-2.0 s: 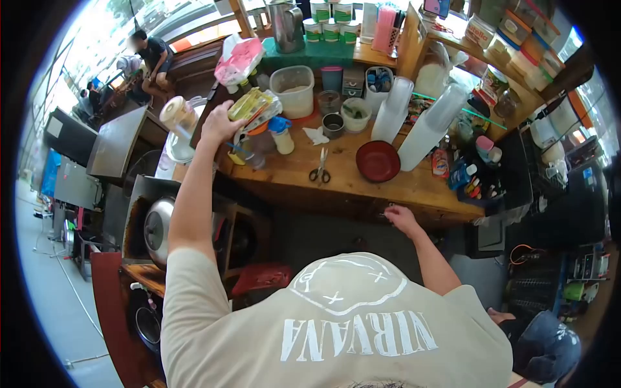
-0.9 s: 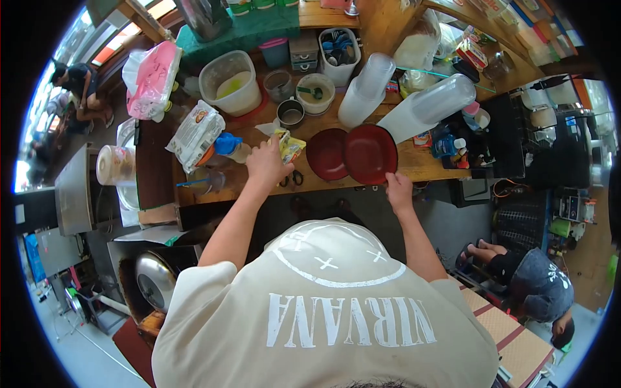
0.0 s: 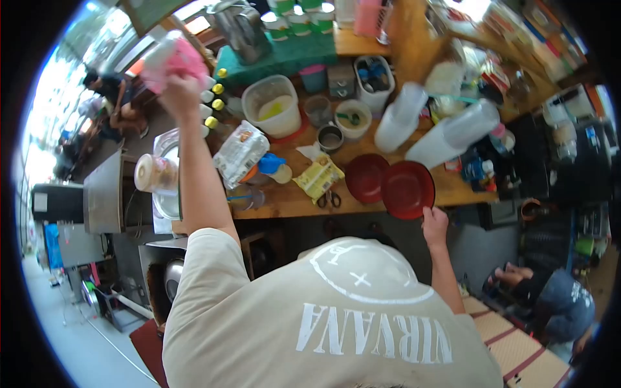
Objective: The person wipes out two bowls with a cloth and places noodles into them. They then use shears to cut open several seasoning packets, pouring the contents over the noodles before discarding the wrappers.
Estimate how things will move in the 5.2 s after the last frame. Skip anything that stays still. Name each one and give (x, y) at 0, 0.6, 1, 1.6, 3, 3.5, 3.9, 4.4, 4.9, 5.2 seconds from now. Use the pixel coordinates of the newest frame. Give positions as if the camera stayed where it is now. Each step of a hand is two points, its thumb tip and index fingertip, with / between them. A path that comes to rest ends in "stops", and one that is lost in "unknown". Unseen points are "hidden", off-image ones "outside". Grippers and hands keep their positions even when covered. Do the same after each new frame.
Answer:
red and black bowl: (366, 178) (366, 178) (366, 178) hidden (366, 175) (378, 168) (381, 168) (370, 159) (398, 134) (399, 136)
red and black bowl: (408, 190) (405, 195) (402, 195) (389, 175) (418, 180) (416, 173) stops
pink tissue pack: (177, 62) (201, 86) (202, 92) stops
white tissue: hidden hidden (176, 82) (391, 152) (381, 192) (398, 185) (391, 180) (397, 180) (357, 148) (357, 150)
left hand: (182, 70)/(179, 78) (186, 64)/(183, 69) (170, 73)/(162, 71) (387, 165)/(394, 156) (371, 206)/(371, 200) (384, 203)/(385, 197) (374, 181)/(372, 180) (377, 183)/(380, 180) (347, 154)/(349, 146) (352, 155)/(353, 143)
right hand: (425, 208)/(423, 220) (423, 211)/(421, 221) (421, 209)/(420, 220) (407, 182)/(408, 191) (425, 196)/(420, 199) (414, 185)/(409, 192) (406, 163)/(401, 168) (394, 158)/(387, 162) (399, 140)/(370, 146) (399, 145)/(368, 152)

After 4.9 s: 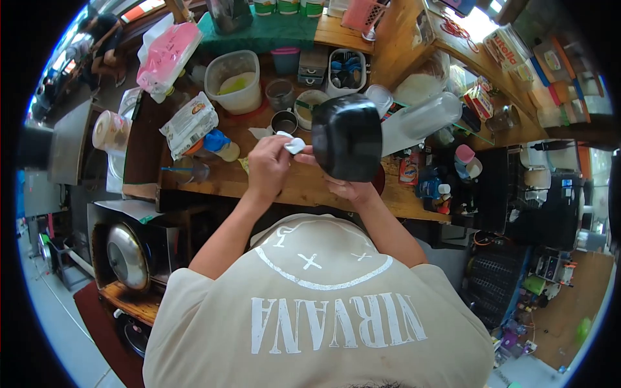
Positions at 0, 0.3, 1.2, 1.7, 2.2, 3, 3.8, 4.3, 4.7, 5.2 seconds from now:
red and black bowl: (346, 138) (350, 139) (323, 124) (312, 160) (307, 169) stops
white and red noodle packet: (189, 124) (189, 124) (189, 124) (189, 124) (189, 124) (189, 121) (324, 183) (408, 234) (428, 251) (405, 237)
white tissue: (293, 145) (294, 146) (329, 175) hidden hidden (316, 195) stops
left hand: (287, 148)/(290, 140) (291, 150)/(295, 138) (316, 165)/(320, 164) (313, 195)/(312, 187) (176, 108)/(163, 90) (187, 139)/(180, 98) (305, 202)/(322, 164) (428, 229)/(442, 220) (443, 243)/(441, 239) (410, 235)/(408, 231)
right hand: (344, 145)/(311, 145) (345, 149)/(311, 150) (341, 146)/(330, 148) (331, 176)/(322, 171) (314, 182)/(311, 182) (306, 198)/(313, 194) (338, 161)/(311, 161) (408, 211)/(395, 210) (427, 223)/(418, 229) (400, 214)/(393, 223)

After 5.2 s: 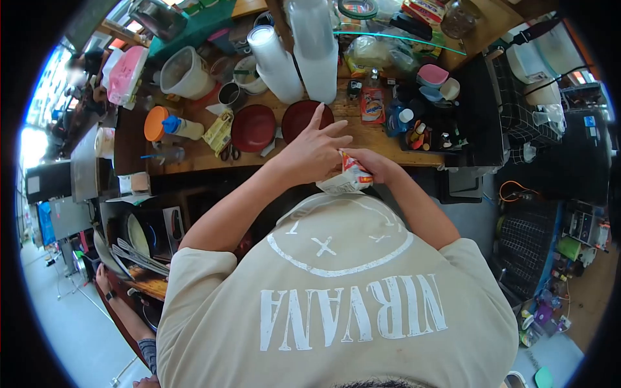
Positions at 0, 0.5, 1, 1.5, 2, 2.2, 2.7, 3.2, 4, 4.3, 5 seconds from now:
yellow noodle packet: (219, 133) (219, 133) (219, 133) (224, 123) (204, 121) (211, 111) (329, 123) (352, 157) (345, 169) (340, 163) (342, 171)
white and red noodle packet: (347, 176) (334, 174) (349, 150) (355, 126) (358, 119) stops
left hand: (336, 168)/(334, 163) (324, 166)/(325, 161) (243, 131)/(243, 118) (225, 137)/(213, 116) (205, 135)/(191, 129) (211, 122)/(207, 103) (294, 125)/(289, 88) (319, 145)/(316, 146) (335, 155)/(332, 155) (328, 150)/(328, 152) (329, 159)/(325, 159)
right hand: (342, 150)/(336, 162) (327, 145)/(318, 153) (366, 141)/(351, 147) (370, 135)/(365, 134) (352, 163)/(355, 166) (313, 147)/(318, 155) (320, 105)/(301, 110) (325, 140)/(318, 146) (331, 142)/(327, 144) (326, 141)/(318, 141) (321, 151)/(312, 153)

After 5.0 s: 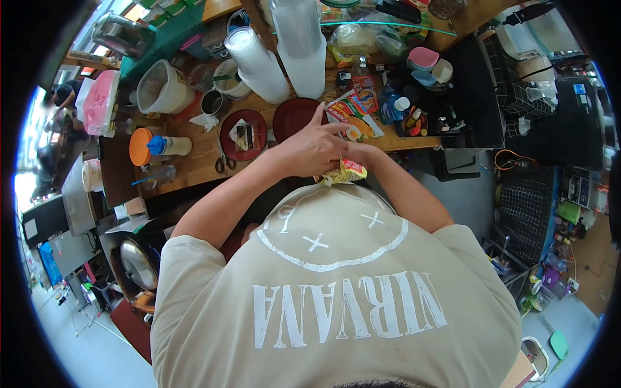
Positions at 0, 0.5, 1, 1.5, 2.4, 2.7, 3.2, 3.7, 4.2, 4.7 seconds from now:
yellow noodle packet: (344, 171) (339, 158) (351, 163) (357, 167) (371, 151) (376, 141) (378, 135) (372, 155) (384, 158) (375, 159)
left hand: (332, 161)/(327, 162) (320, 153)/(324, 148) (333, 161)/(340, 158) (347, 162)/(346, 159) (349, 159)/(355, 148) (353, 152)/(364, 137) (359, 145)/(367, 134) (359, 159)/(355, 155) (364, 174)/(371, 169) (297, 121)/(298, 115)
right hand: (320, 152)/(310, 155) (339, 146)/(324, 147) (358, 149)/(343, 149) (366, 149)/(353, 143) (381, 131)/(371, 127) (386, 121)/(374, 114) (377, 135)/(381, 125) (378, 147)/(380, 149) (392, 148)/(389, 146) (390, 148)/(385, 144)

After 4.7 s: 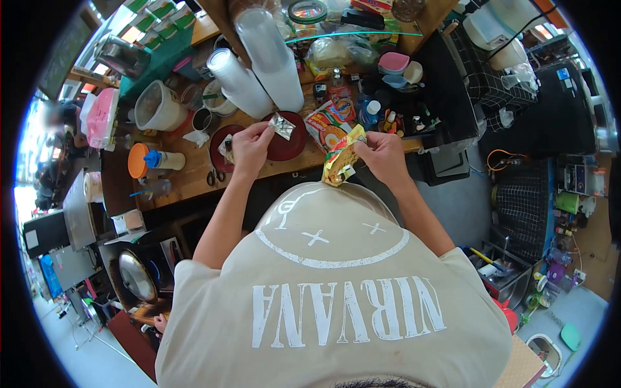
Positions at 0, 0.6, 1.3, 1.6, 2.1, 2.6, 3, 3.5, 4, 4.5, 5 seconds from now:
yellow noodle packet: (343, 157) (343, 144) (342, 92) (380, 71) (417, 89) (373, 113) (354, 136) (335, 152) (332, 136) (323, 124) (326, 124)
dark and orange sauce sachet: (236, 151) (236, 151) (236, 151) (236, 151) (236, 151) (236, 151) (236, 151) (236, 151) (237, 148) (238, 147) (232, 138)
small silver seasoning sachet: (282, 126) (291, 136) hidden hidden hidden hidden hidden (290, 139) stops
small clear oil sachet: hidden hidden hidden hidden hidden hidden hidden (319, 151) (278, 133) stops
left hand: (272, 130)/(273, 124) (326, 166)/(325, 154) (356, 129)/(316, 78) (400, 129)/(373, 52) (413, 136)/(388, 69) (372, 139)/(362, 109) (342, 149)/(338, 137) (317, 158)/(318, 156) (238, 137)/(232, 135) (231, 148)/(223, 142) (225, 143)/(223, 142)
right hand: (355, 145)/(352, 143) (353, 141)/(349, 142) (360, 101)/(356, 80) (415, 66)/(379, 44) (433, 61)/(403, 44) (391, 94)/(373, 89) (358, 118)/(342, 118) (338, 141)/(326, 140) (343, 125)/(341, 124) (326, 122)/(335, 97) (235, 145)/(236, 137)

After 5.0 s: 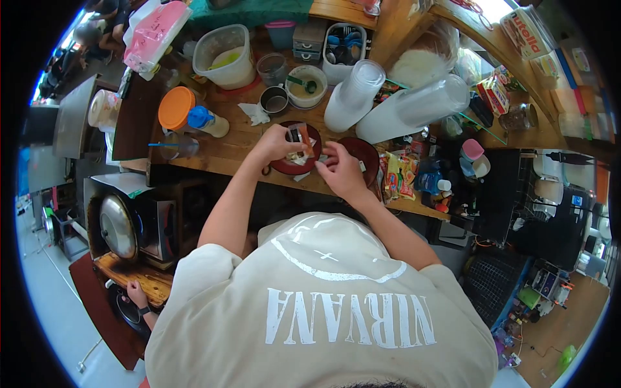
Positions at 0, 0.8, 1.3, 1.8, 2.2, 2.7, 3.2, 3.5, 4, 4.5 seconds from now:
black-handled scissors: (266, 169) (266, 169) (266, 169) (257, 152) (251, 154) (224, 152) (363, 175) (407, 194) (374, 183) (374, 205)
large silver seasoning sachet: (296, 158) (301, 147) (385, 204) (414, 219) (376, 241) (427, 230) (412, 220) (401, 208) (402, 186) (402, 187)
dark and orange sauce sachet: (300, 138) (253, 113) stops
left hand: (304, 149)/(298, 144) (298, 148)/(300, 148) (257, 153)/(254, 154) (260, 164)/(252, 157) (260, 165)/(249, 159) (221, 164)/(224, 161) (361, 206)/(360, 182) (397, 216)/(403, 193) (369, 199)/(366, 177) (361, 221)/(367, 200)
right hand: (321, 162)/(323, 153) (310, 151)/(310, 160) (386, 205)/(387, 218) (412, 224)/(415, 224) (384, 257)/(385, 250) (441, 230)/(440, 236) (423, 221)/(425, 221) (411, 200)/(413, 197) (408, 188)/(399, 180) (405, 192)/(400, 186)

